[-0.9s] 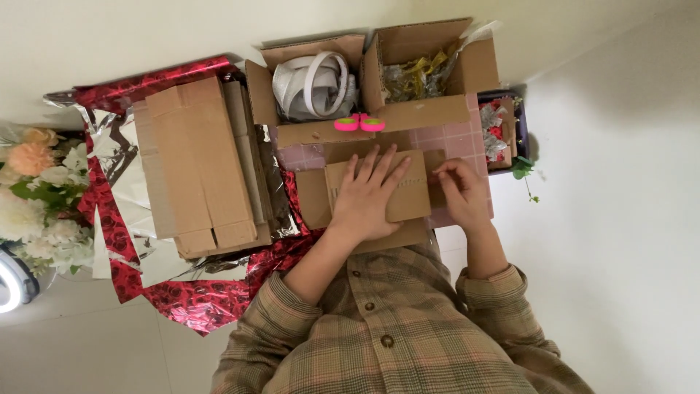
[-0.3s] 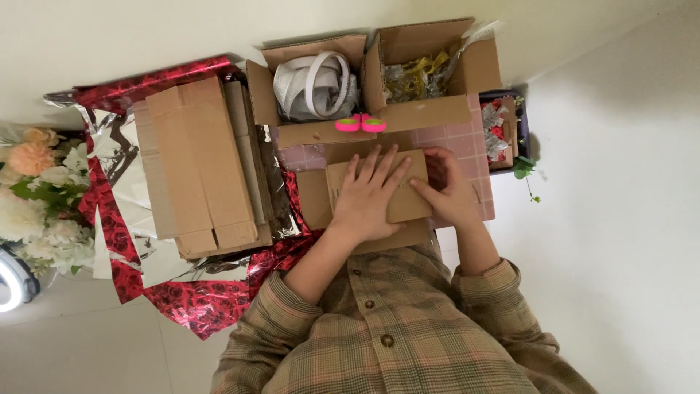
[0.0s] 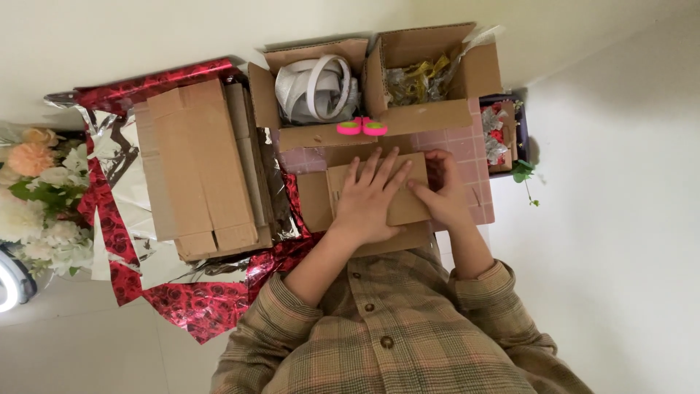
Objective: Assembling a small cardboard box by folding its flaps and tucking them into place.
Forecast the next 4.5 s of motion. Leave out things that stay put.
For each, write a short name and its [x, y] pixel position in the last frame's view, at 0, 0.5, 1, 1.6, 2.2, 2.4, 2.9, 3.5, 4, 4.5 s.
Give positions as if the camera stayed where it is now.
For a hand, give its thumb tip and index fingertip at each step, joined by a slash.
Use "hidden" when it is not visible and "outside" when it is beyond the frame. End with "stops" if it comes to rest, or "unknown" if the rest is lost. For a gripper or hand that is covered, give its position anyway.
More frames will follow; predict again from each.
left hand: [402, 230]/[409, 162] [402, 231]/[411, 160] [405, 232]/[413, 165] [404, 231]/[414, 177] [398, 228]/[405, 185] [398, 229]/[404, 185] [406, 232]/[411, 161] [312, 201]/[315, 173] [328, 200]/[319, 172] [333, 192]/[318, 170]
right hand: [406, 183]/[426, 157] [428, 177]/[436, 157] [423, 185]/[431, 162] [420, 183]/[428, 162] [423, 183]/[430, 163] [423, 180]/[434, 148] [412, 177]/[418, 141] [407, 179]/[411, 154] [408, 179]/[407, 155] [405, 179]/[403, 156]

